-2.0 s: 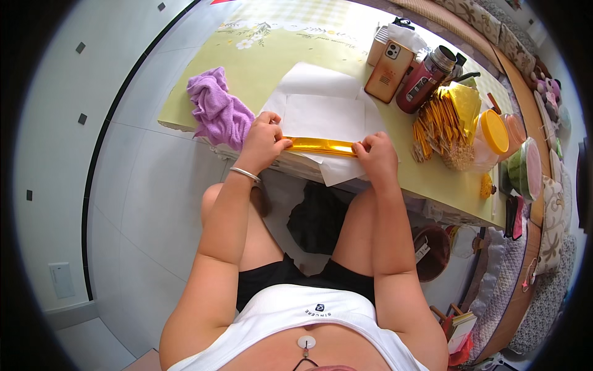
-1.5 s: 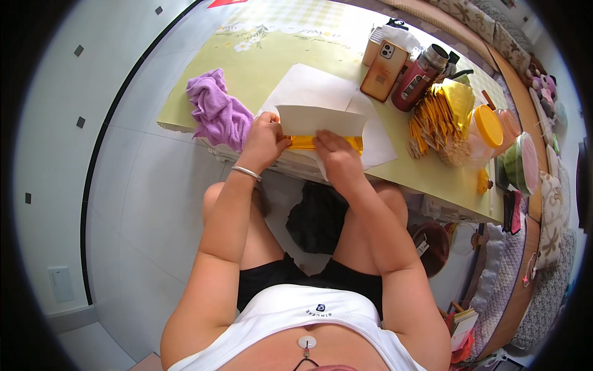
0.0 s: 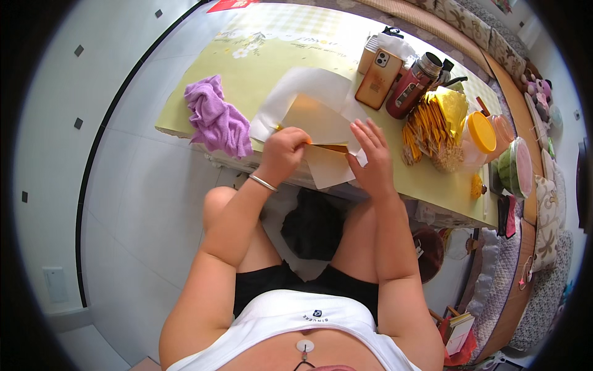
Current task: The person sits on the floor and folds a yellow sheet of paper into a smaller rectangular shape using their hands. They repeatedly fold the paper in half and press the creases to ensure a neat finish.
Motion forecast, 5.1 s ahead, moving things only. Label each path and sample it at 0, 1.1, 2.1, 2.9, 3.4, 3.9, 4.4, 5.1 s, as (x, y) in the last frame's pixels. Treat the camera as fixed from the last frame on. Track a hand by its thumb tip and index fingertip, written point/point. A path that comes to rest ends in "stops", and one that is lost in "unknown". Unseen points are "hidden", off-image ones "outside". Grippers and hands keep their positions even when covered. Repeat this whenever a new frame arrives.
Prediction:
gold foil paper sheet: (317, 128) (320, 139) (314, 144) (315, 145) (313, 149) (309, 145) (308, 142) (310, 135)
left hand: (301, 143)/(307, 142) (317, 177)/(324, 161) (292, 168)/(301, 159) (293, 164)/(296, 158) (293, 160)/(293, 155) (281, 144)/(274, 145) (324, 180)/(311, 139) (318, 182)/(320, 142)
right hand: (351, 154)/(349, 129) (340, 163)/(340, 160) (347, 170)/(345, 163) (348, 162)/(349, 159) (341, 154)/(345, 153) (331, 135)/(339, 135) (330, 133)/(337, 132) (309, 158)/(312, 129)

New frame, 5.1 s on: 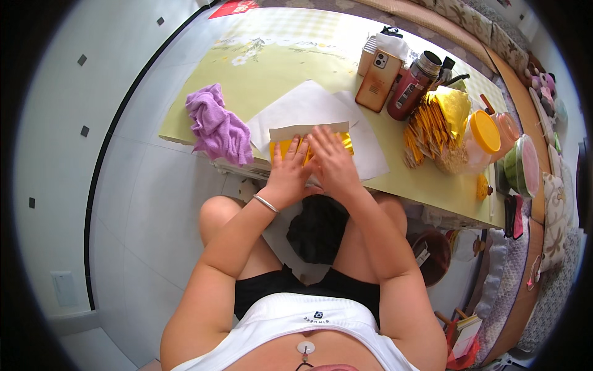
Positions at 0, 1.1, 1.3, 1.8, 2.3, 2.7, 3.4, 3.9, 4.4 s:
gold foil paper sheet: (310, 141) (303, 131) (301, 133) (303, 136) (301, 132) (305, 149) (319, 145) stops
left hand: (320, 188)/(320, 148) (312, 158)/(308, 157) (310, 155)/(303, 157) (311, 156)/(303, 158) (313, 156)/(305, 158) (275, 159)/(286, 144) (297, 163)/(300, 147) (295, 149)/(295, 126) (299, 148)/(299, 125)
right hand: (310, 165)/(312, 135) (329, 158)/(333, 154) (331, 149)/(336, 148) (333, 155)/(341, 151) (307, 195)/(319, 151) (325, 189)/(318, 165) (319, 164)/(325, 158) (322, 162)/(328, 160) (321, 163)/(319, 146)

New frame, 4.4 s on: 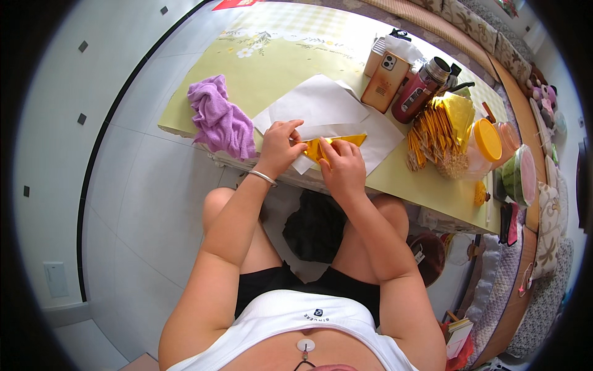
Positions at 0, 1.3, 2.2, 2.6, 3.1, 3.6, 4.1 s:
gold foil paper sheet: (324, 144) (332, 151) (330, 153) (327, 147) (332, 131) (330, 121) (319, 125)
left hand: (302, 144)/(303, 122) (315, 148)/(316, 131) (300, 157)/(306, 144) (304, 153)/(306, 140) (298, 139)/(299, 136) (295, 130)/(297, 127) (285, 130)/(286, 125)
right hand: (323, 161)/(323, 144) (354, 135)/(351, 115) (357, 157)/(356, 138) (356, 147)/(355, 137) (361, 136)/(365, 131) (367, 128)/(367, 122) (358, 130)/(354, 129)

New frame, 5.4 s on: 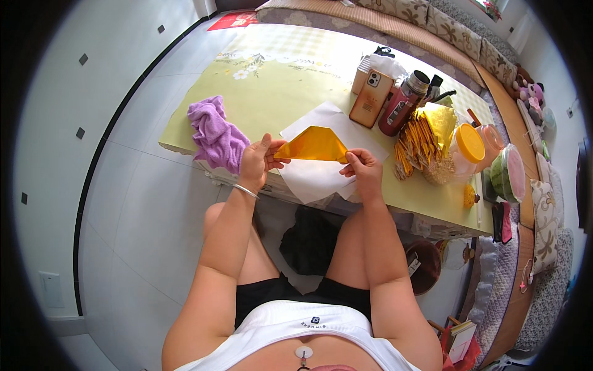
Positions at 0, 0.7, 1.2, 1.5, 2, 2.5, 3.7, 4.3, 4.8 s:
gold foil paper sheet: (315, 146) (315, 145) (316, 144) (316, 145) (315, 148) (296, 105) hidden hidden hidden
gold foil paper sheet with white back: (317, 171) (317, 171) (317, 171) (317, 171) (317, 171) (317, 171) (325, 152) stops
left hand: (275, 140)/(282, 141) (284, 151)/(286, 139) (283, 149)/(287, 139) (282, 147)/(285, 142) (284, 151)/(285, 149) (273, 132)/(274, 132) (302, 194)/(313, 166) (293, 204)/(298, 166) (295, 160)/(288, 158)
right hand: (349, 153)/(345, 152) (348, 153)/(344, 153) (349, 153)/(345, 152) (348, 152)/(344, 152) (348, 152)/(345, 152) (336, 147)/(332, 147) (333, 155)/(332, 149) (338, 178)/(331, 171) (345, 171)/(349, 172)

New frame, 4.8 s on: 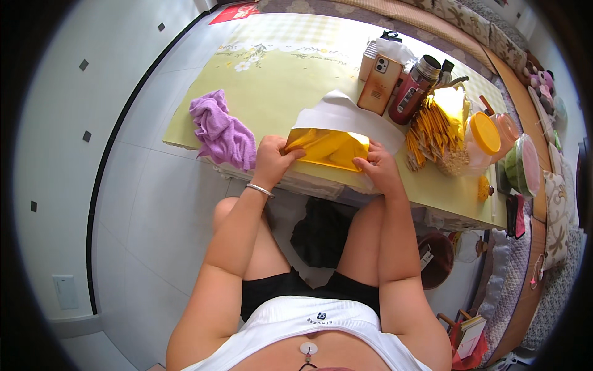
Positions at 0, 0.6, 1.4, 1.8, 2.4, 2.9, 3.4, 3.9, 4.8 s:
left hand: (301, 153)/(294, 151) (297, 145)/(290, 150) (293, 160)/(287, 162) (292, 161)/(287, 162) (288, 156)/(285, 155) (307, 163)/(319, 150) (324, 191)/(334, 161) (318, 192)/(327, 157) (301, 143)/(295, 133)
right hand: (354, 163)/(359, 164) (364, 159)/(372, 163) (363, 160)/(372, 165) (362, 156)/(369, 158) (363, 156)/(369, 162) (364, 157)/(369, 163) (363, 157)/(371, 147) (307, 182)/(328, 144) (353, 162)/(363, 140)

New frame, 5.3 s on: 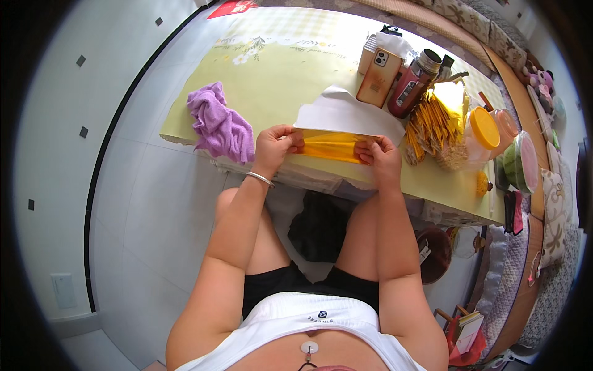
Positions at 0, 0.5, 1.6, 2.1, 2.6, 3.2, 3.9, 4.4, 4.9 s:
gold foil paper sheet with white back: (331, 145) (330, 151) (335, 147) (334, 147) (332, 148) (335, 147) (333, 157) stops
left hand: (298, 134)/(299, 133) (297, 143)/(292, 144) (300, 141)/(301, 138) (296, 137)/(298, 132) (295, 136)/(299, 136) (297, 134)/(302, 138) (305, 150)/(299, 153) (306, 163)/(301, 149) (308, 162)/(299, 160)
right hand: (369, 140)/(365, 139) (365, 146)/(364, 152) (368, 146)/(370, 152) (367, 144)/(366, 145) (365, 144)/(366, 148) (372, 145)/(368, 151) (367, 150)/(369, 156) stops

